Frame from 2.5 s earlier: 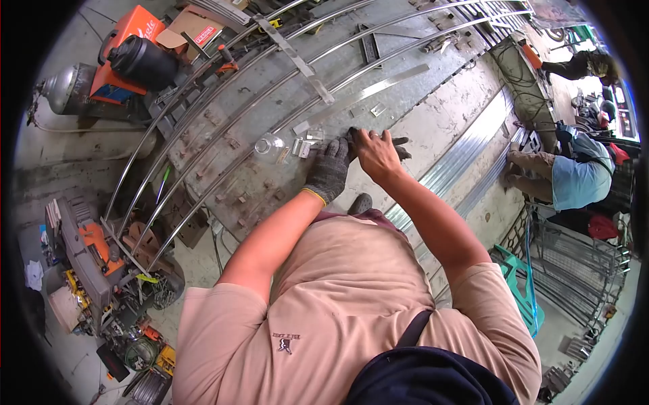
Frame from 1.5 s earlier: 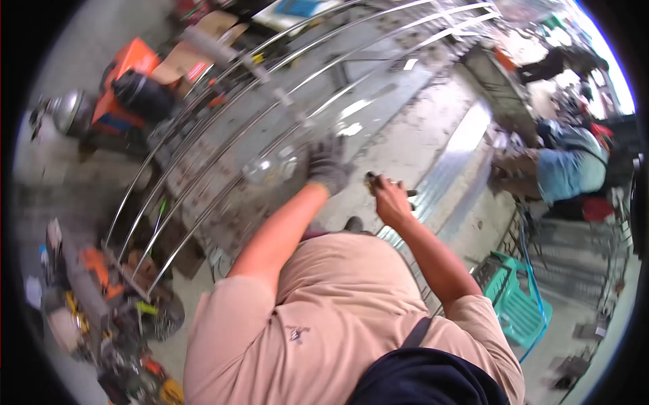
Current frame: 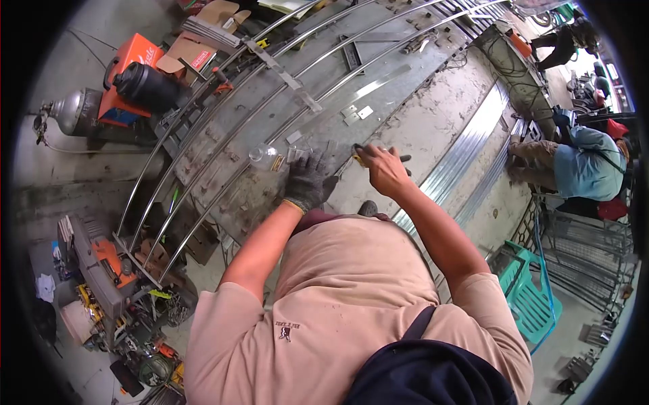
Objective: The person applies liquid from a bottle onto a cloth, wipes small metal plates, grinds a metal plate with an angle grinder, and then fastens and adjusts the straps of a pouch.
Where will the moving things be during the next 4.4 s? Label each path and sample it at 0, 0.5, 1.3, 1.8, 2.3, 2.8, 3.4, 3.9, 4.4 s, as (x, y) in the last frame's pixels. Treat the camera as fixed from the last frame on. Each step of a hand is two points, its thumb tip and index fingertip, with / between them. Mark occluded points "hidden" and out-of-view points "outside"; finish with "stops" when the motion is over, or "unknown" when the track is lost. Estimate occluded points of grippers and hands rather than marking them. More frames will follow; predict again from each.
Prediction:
dark work glove with yellow cuff: (365, 156) (346, 147) (343, 150) (356, 144) (364, 154) (358, 152) (348, 150) (364, 159) (378, 159)
small metal plate: hidden hidden hidden hidden hidden hidden hidden (337, 136) (338, 119)
left hand: (331, 176)/(330, 158) (331, 176)/(335, 159) (331, 176)/(335, 160) (333, 170)/(337, 154) (330, 149)/(331, 140) (340, 166)/(330, 143) (328, 174)/(328, 148) (335, 169)/(336, 143) (311, 161)/(309, 148)
right hand: (372, 166)/(359, 151) (346, 154)/(337, 150) (346, 155)/(342, 155) (371, 153)/(350, 142) (375, 165)/(359, 150) (369, 164)/(356, 146) (347, 160)/(347, 154) (367, 169)/(358, 159) (385, 170)/(375, 152)

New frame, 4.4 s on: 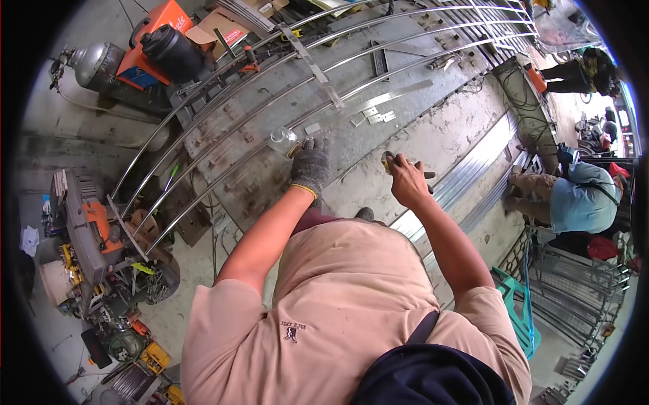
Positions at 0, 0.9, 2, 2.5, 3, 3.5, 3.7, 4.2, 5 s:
dark work glove with yellow cuff: (391, 163) (380, 155) (356, 144) (378, 157) (387, 159) (363, 161) (363, 157) (362, 158) (383, 162)
left hand: (325, 154)/(326, 142) (346, 162)/(339, 141) (348, 161)/(344, 142) (352, 152)/(343, 139) (352, 151)/(348, 135) (348, 170)/(350, 147) (348, 172)/(352, 146) (342, 170)/(350, 147) (357, 173)/(352, 140)
right hand: (397, 175)/(389, 157) (388, 165)/(377, 148) (355, 155)/(354, 145) (385, 169)/(376, 154) (393, 171)/(385, 153) (360, 173)/(360, 165) (356, 169)/(358, 162) (359, 166)/(358, 158) (388, 174)/(381, 161)

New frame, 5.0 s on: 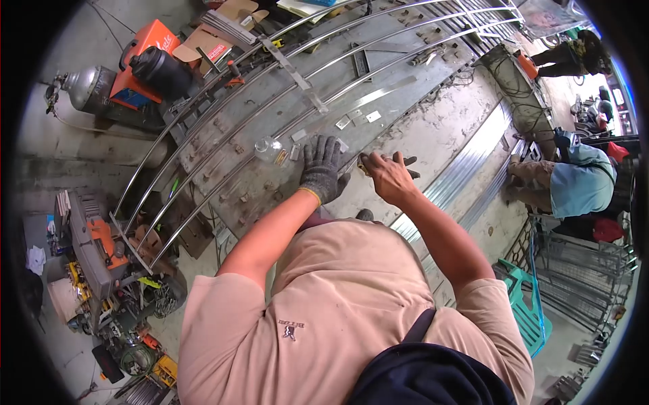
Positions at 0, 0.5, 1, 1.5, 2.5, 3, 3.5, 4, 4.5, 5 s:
dark work glove with yellow cuff: (369, 162) (380, 167) (366, 155) (341, 154) (343, 153) (369, 161) (368, 158) (342, 153) (342, 154) (363, 164)
small metal plate: (343, 146) (353, 128) stops
left hand: (345, 176)/(338, 143) (312, 160)/(308, 151) (337, 172)/(326, 151) (326, 178)/(329, 154) (327, 181)/(330, 159) (334, 158)/(337, 144) (339, 156)/(327, 149) (327, 180)/(330, 159) (327, 178)/(330, 161) (336, 173)/(338, 146)
right hand: (375, 174)/(367, 161) (387, 178)/(379, 160) (373, 166)/(364, 148) (342, 167)/(341, 155) (344, 161)/(344, 156) (377, 171)/(366, 156) (377, 168)/(367, 152) (348, 164)/(338, 151) (344, 162)/(341, 154) (370, 175)/(361, 163)

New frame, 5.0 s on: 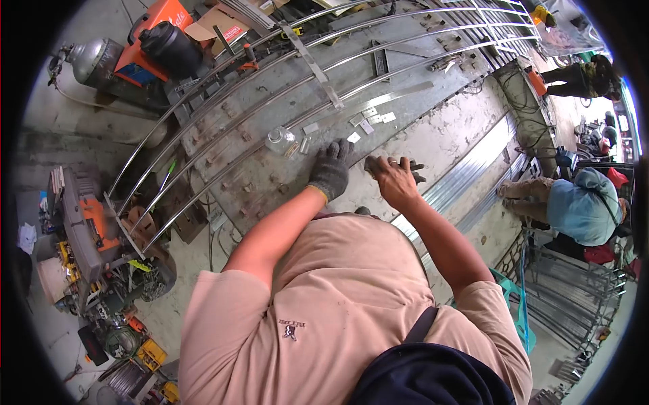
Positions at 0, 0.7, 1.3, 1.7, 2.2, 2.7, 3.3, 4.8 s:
dark work glove with yellow cuff: (375, 165) (380, 171) (354, 155) (344, 151) (347, 147) (345, 145) (367, 155) (364, 173)
left hand: (345, 171)/(350, 144) (328, 168)/(332, 149) (335, 183)/(332, 156) (327, 179)/(329, 160) (329, 181)/(330, 158) (329, 182)/(332, 161) (337, 157)/(341, 141) (333, 181)/(334, 154)
right hand: (381, 177)/(372, 164) (388, 182)/(379, 168) (363, 167)/(350, 151) (350, 158)/(337, 148) (353, 157)/(341, 146) (353, 152)/(338, 143) (379, 168)/(363, 153) (370, 186)/(360, 174)

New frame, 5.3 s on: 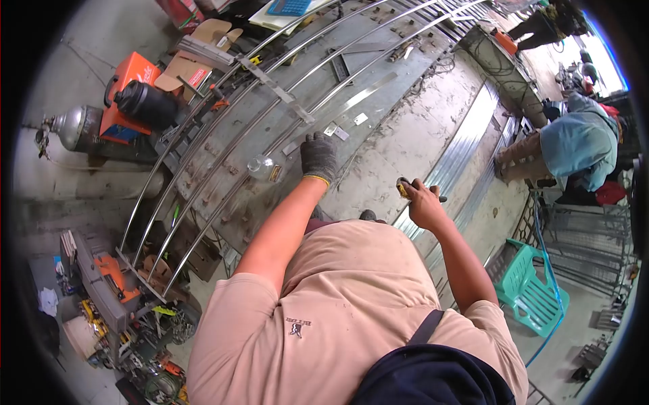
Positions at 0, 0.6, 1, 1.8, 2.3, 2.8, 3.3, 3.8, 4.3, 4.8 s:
dark work glove with yellow cuff: (406, 188) (423, 172) (406, 157) (390, 176) (395, 167) (387, 166) (385, 173) (385, 171) (385, 189) (408, 177)
small metal plate: hidden (376, 149) (389, 160) (369, 198) (365, 191) (362, 186) (367, 197) (365, 202) (383, 239) (397, 215)
left hand: (332, 147)/(326, 142) (372, 157)/(367, 151) (380, 169)/(387, 163) (363, 199)/(364, 193) (353, 202)/(356, 184) (359, 201)/(350, 178) (357, 204)/(357, 185) (358, 208)/(357, 190) (372, 242)/(378, 220) (392, 219)/(393, 203)
right hand: (417, 205)/(404, 186) (414, 180)/(419, 180) (388, 161)/(398, 144) (375, 193)/(375, 164) (381, 183)/(378, 156) (383, 176)/(375, 158) (381, 199)/(370, 166) (379, 196)/(371, 162) (399, 238)/(371, 190) (405, 218)/(396, 173)

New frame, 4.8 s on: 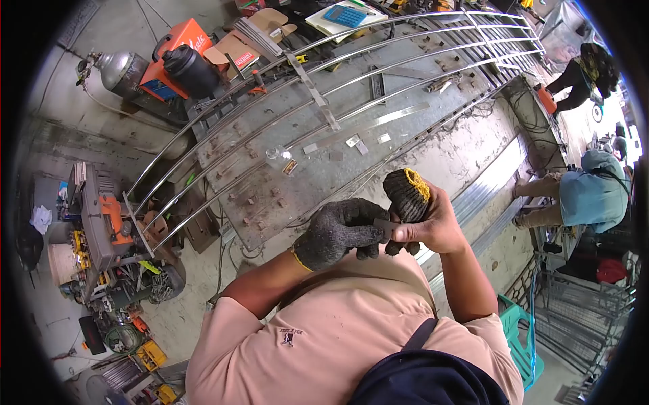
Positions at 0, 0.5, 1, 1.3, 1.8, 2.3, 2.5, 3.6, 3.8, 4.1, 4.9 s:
dark work glove with yellow cuff: (407, 198) (420, 204) (380, 161) (348, 148) (368, 132) stops
orange cordless angle grinder: hidden hidden hidden hidden hidden hidden hidden outside outside outside (502, 1)
small metal plate: (385, 230) (396, 229) (357, 222) (398, 180) (458, 115) (494, 71) (530, 85) (493, 44) hidden hidden hidden
left hand: (379, 232)/(385, 218) (387, 234)/(386, 219) (351, 225)/(351, 218) (340, 194)/(342, 183) (364, 118)/(366, 117) (493, 74)/(495, 70) (526, 85)/(528, 81) (496, 48)/(493, 44) (489, 49)/(486, 50) (501, 57)/(498, 57) (496, 23)/(493, 23)
right hand: (391, 233)/(394, 191) (407, 231)/(408, 201) (392, 171)/(388, 158) (359, 150)/(345, 138) (407, 132)/(399, 113) (512, 111)/(512, 98) (538, 94)/(537, 85) (508, 29)/(504, 24) outside outside outside

